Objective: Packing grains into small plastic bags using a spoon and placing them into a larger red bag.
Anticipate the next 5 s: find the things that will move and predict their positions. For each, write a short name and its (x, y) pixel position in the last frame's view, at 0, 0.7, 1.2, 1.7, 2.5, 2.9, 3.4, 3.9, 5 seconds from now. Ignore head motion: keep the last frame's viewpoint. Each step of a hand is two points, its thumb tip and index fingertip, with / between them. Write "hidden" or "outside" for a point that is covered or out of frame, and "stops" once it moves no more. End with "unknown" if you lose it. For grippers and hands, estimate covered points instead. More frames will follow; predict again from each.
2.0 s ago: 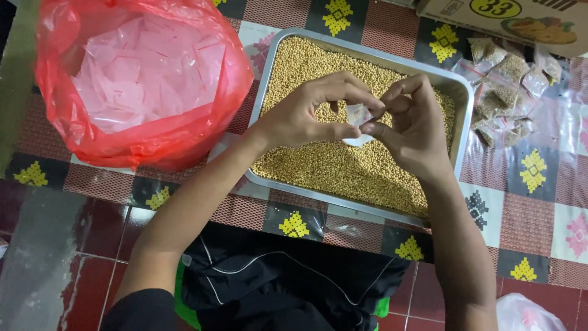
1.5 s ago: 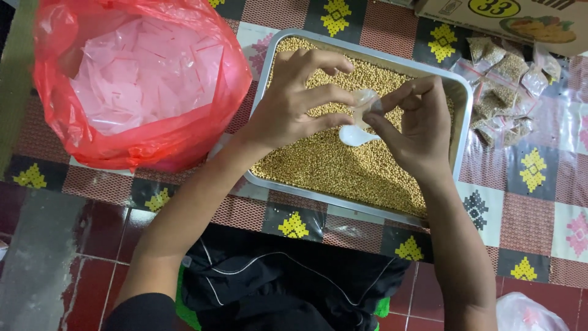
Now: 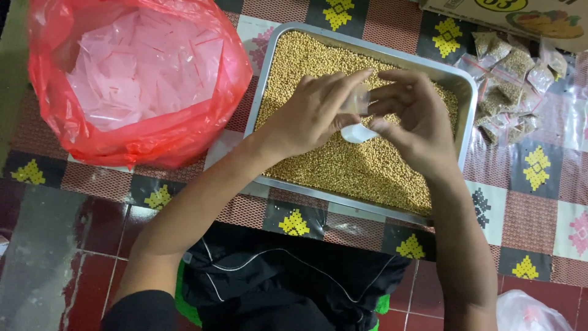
white plastic spoon: (366, 133) (399, 118) (365, 121) (391, 113) (372, 95) (390, 112) (360, 124) stops
small clear zip bag: (354, 101) (334, 95) (330, 103) (337, 106) (338, 103) (339, 87) (338, 103) (344, 109) hidden
left hand: (358, 119)/(366, 75) (341, 115)/(343, 82) (333, 121)/(340, 85) (336, 126)/(350, 92) (340, 122)/(345, 96) (348, 93)/(352, 46) (342, 99)/(350, 68) (345, 108)/(343, 106) (188, 58)/(180, 51)
right hand: (369, 126)/(379, 78) (422, 121)/(418, 114) (377, 127)/(372, 118) (412, 113)/(408, 107) (422, 71)/(396, 89) (422, 103)/(418, 103) (347, 107)/(354, 101) (348, 104)/(352, 109) (384, 115)/(378, 112)

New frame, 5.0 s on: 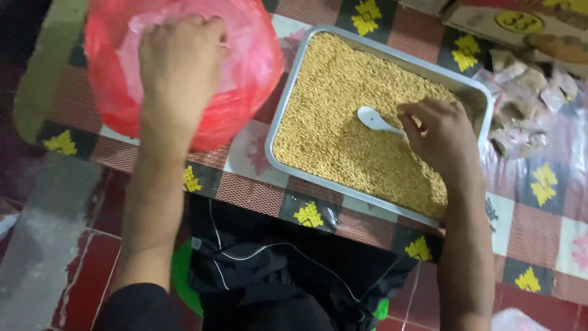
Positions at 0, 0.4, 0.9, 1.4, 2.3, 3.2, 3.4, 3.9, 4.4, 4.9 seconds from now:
white plastic spoon: (380, 123) (380, 123) (380, 123) (380, 123) (380, 123) (380, 123) (380, 123) (380, 123) (382, 120) (431, 103)
small clear zip bag: hidden hidden hidden (411, 70) (382, 107) (386, 85) (384, 94) (364, 74) (361, 65) (351, 70)
left hand: (223, 45)/(217, 37) (171, 35)/(187, 4) (168, 15)/(159, 38) (402, 82)/(398, 75) (385, 129)/(389, 107) (369, 85)/(379, 41) (392, 121)/(395, 71) (376, 95)/(381, 56) (369, 83)/(382, 49) (359, 86)/(371, 54)
right hand: (401, 114)/(396, 111) (398, 115)/(395, 112) (396, 120)/(394, 115) (395, 90)/(406, 83) (387, 99)/(394, 113) (403, 92)/(402, 97) (386, 109)/(375, 106) (410, 94)/(410, 98) (397, 126)/(396, 122) (453, 109)/(451, 94)

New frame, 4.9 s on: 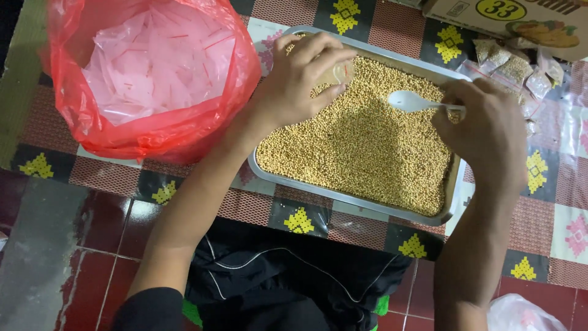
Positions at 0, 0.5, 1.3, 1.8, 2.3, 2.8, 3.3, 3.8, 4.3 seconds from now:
white plastic spoon: (419, 103) (363, 108) (399, 96) (383, 89) (397, 94) (363, 118) stops
small clear zip bag: (334, 74) (332, 91) (331, 92) (338, 95) (336, 75) (346, 97) (359, 101) (352, 127) (400, 85)
left hand: (344, 90)/(353, 57) (339, 103)/(344, 81) (343, 109)/(361, 59) (358, 113)/(365, 55) (340, 78)/(346, 32) (346, 90)/(366, 52) (359, 111)/(365, 94) (355, 114)/(347, 122) (351, 114)/(355, 105)
right hand: (442, 107)/(439, 92) (382, 112)/(374, 104) (432, 100)/(421, 91) (425, 82)/(401, 77) (454, 83)/(432, 90) (361, 103)/(374, 98) (357, 106)/(366, 99) (357, 117)/(367, 120) (419, 79)/(427, 88)

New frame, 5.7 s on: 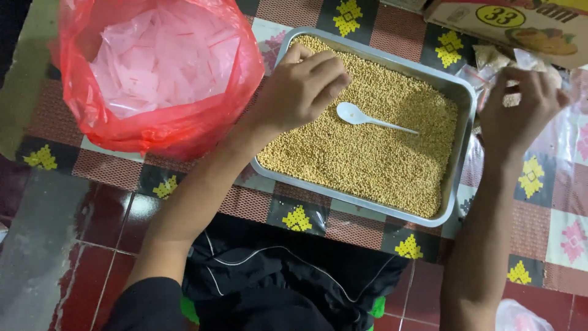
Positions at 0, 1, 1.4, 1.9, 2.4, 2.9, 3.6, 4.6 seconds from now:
small clear zip bag: hidden hidden (183, 42) (422, 71) (375, 116) (365, 131) (364, 135) (362, 137)
left hand: (348, 81)/(343, 84) (175, 56)/(165, 48) (180, 43)/(167, 47) (401, 79)/(394, 79) (377, 125)/(379, 105) (377, 138)/(369, 130) (360, 127)/(370, 135) (363, 147)/(374, 119)
right hand: (505, 71)/(500, 74) (384, 124)/(383, 116) (393, 112)/(394, 111) (414, 110)/(420, 106) (383, 134)/(383, 137) (385, 129)/(384, 139) (372, 136)/(377, 127) (379, 157)/(358, 143)

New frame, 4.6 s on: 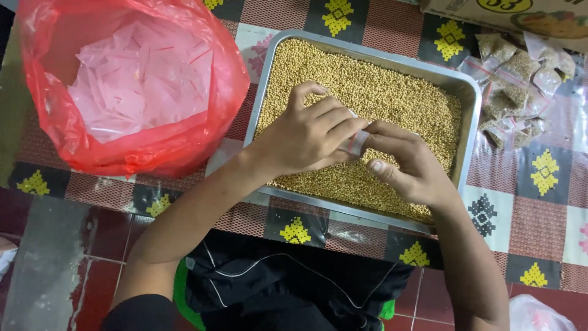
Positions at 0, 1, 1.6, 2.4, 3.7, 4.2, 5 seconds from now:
white plastic spoon: hidden (403, 102) (380, 115) (363, 105) (361, 131) stops
small clear zip bag: (352, 143) (323, 111) (318, 108) (330, 113) (338, 118) (391, 80) (501, 40)
left hand: (355, 152)/(363, 123) (343, 139)/(333, 93) (331, 136)/(333, 90) (348, 142)/(344, 95) (340, 109)/(339, 101) (343, 102)/(345, 71) (152, 75)/(150, 63)
right hand: (369, 166)/(348, 149) (448, 97)/(439, 104) (404, 120)/(401, 116) (404, 90)/(392, 96) (348, 106)/(350, 104) (421, 67)/(416, 66) (392, 122)/(381, 106)

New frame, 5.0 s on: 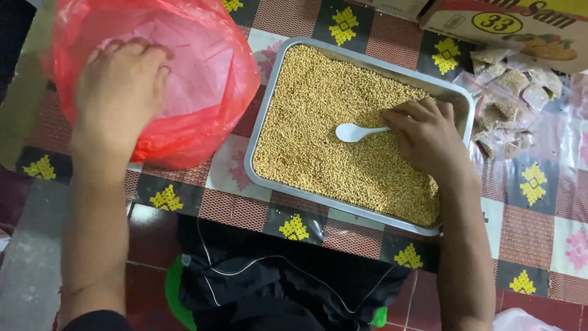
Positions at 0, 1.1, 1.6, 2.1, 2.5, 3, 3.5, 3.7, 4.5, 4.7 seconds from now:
small clear zip bag: hidden (106, 28) (369, 107) (361, 123) (363, 117) (371, 109) (356, 115) (364, 110) (336, 77) (335, 68)
left hand: (169, 68)/(168, 57) (116, 43)/outside (371, 110)/(399, 65) (373, 143)/(374, 108) (362, 132)/(368, 117) (351, 95)/(356, 106) (365, 131)/(368, 94) (369, 144)/(371, 85) (345, 98)/(349, 68) (341, 88)/(348, 61)
right hand: (392, 128)/(382, 113) (397, 115)/(392, 109) (373, 108)/(380, 104) (372, 109)/(379, 126) (396, 113)/(379, 109) (384, 113)/(391, 124) (369, 131)/(359, 113) (382, 126)/(364, 113) (377, 131)/(369, 125) (371, 135)/(367, 128)

